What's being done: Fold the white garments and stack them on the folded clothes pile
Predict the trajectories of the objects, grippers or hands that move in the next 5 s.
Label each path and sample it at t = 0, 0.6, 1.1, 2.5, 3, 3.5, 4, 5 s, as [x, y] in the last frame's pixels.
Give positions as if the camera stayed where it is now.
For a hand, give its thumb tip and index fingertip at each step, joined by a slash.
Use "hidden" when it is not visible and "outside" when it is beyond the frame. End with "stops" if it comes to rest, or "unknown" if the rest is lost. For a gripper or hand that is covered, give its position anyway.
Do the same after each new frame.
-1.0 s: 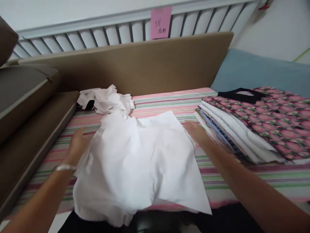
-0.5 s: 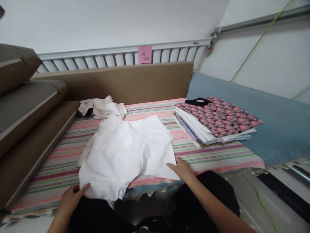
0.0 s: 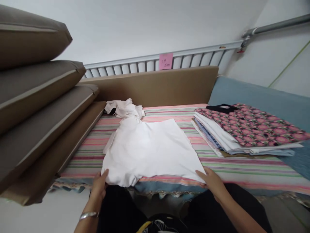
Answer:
white collared shirt: [148, 152] [142, 151] [143, 150] [149, 140] [151, 139] [148, 139] [149, 147] [144, 146]
left hand: [109, 167]/[108, 166] [121, 177]/[122, 177] [122, 180]/[122, 180] [129, 143]/[127, 148] [105, 152]/[102, 151] [112, 150]/[110, 154] [108, 162]/[105, 166] [134, 161]/[135, 152]
right hand: [196, 167]/[197, 167] [200, 168]/[197, 160] [201, 172]/[198, 167] [187, 142]/[189, 146] [199, 151]/[199, 150] unknown

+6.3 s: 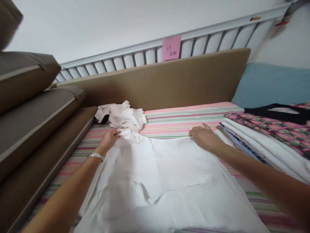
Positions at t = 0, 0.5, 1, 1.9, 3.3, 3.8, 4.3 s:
white collared shirt: [165, 184] [163, 185] [154, 188] [161, 185] [128, 189] [122, 184] [139, 183]
left hand: [119, 136]/[119, 136] [108, 179]/[114, 176] [126, 170]/[121, 159] [173, 176]/[163, 160] [84, 209]/[89, 200] [81, 212]/[84, 205] [110, 210]/[103, 202]
right hand: [193, 136]/[191, 138] [208, 172]/[201, 171] [196, 174]/[193, 162] [217, 167]/[217, 169] [93, 176]/[100, 169] [142, 204]/[145, 206] [167, 203]/[168, 201]

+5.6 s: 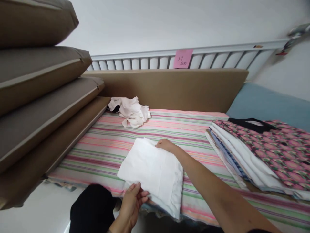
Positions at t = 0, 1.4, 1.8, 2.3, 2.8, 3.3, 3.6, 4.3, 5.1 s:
white collared shirt: [154, 173] [153, 171] [152, 170] [156, 155] [143, 161] [162, 173] [165, 171] [160, 173] [170, 163]
left hand: [142, 182]/[140, 185] [125, 193]/[134, 178] [125, 191]/[140, 181] unknown
right hand: [156, 146]/[158, 148] [192, 189]/[174, 182] [177, 181]/[165, 175] [175, 183]/[163, 171] [165, 173]/[158, 168] [203, 173]/[197, 173] [198, 164]/[193, 156] [167, 141]/[167, 136] [198, 130]/[194, 129]

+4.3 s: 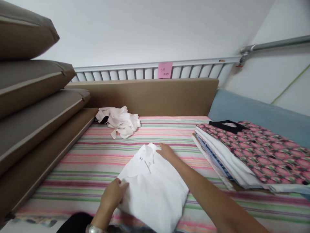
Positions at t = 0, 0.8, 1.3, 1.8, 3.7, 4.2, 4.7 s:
white collared shirt: [153, 186] [159, 177] [180, 71] [160, 172] [153, 170] [148, 175] [158, 183]
left hand: [127, 182]/[123, 184] [132, 162]/[132, 155] outside [119, 175]/[127, 171] unknown
right hand: [157, 150]/[157, 144] [182, 138]/[179, 137] outside/[243, 20] [175, 207]/[168, 206] [157, 132]/[156, 132] [161, 138]/[160, 138] [149, 144]/[151, 139]

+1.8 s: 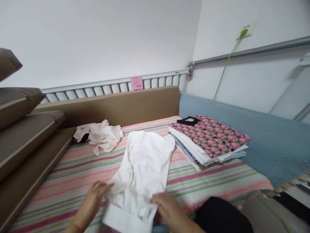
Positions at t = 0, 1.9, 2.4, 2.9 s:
white collared shirt: [143, 175] [141, 177] [135, 183] [147, 188]
right hand: [158, 202]/[152, 204] [139, 139]/[138, 140] [143, 144]/[143, 144] [134, 153]/[136, 147]

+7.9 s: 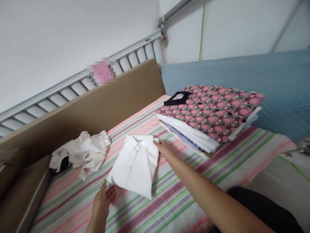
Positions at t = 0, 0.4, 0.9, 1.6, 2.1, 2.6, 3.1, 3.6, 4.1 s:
white collared shirt: [136, 165] [136, 164] [151, 204] [151, 208] [147, 210] [150, 208] [151, 210] [148, 209] [149, 207]
left hand: [107, 179]/[108, 183] [132, 181]/[130, 180] unknown
right hand: [153, 142]/[154, 142] [150, 144]/[153, 142] [162, 161]/[161, 156] [165, 165]/[167, 162] [166, 166]/[168, 168] [167, 166]/[167, 164] [166, 162]/[165, 163] [169, 165]/[165, 163] [165, 158]/[163, 159]

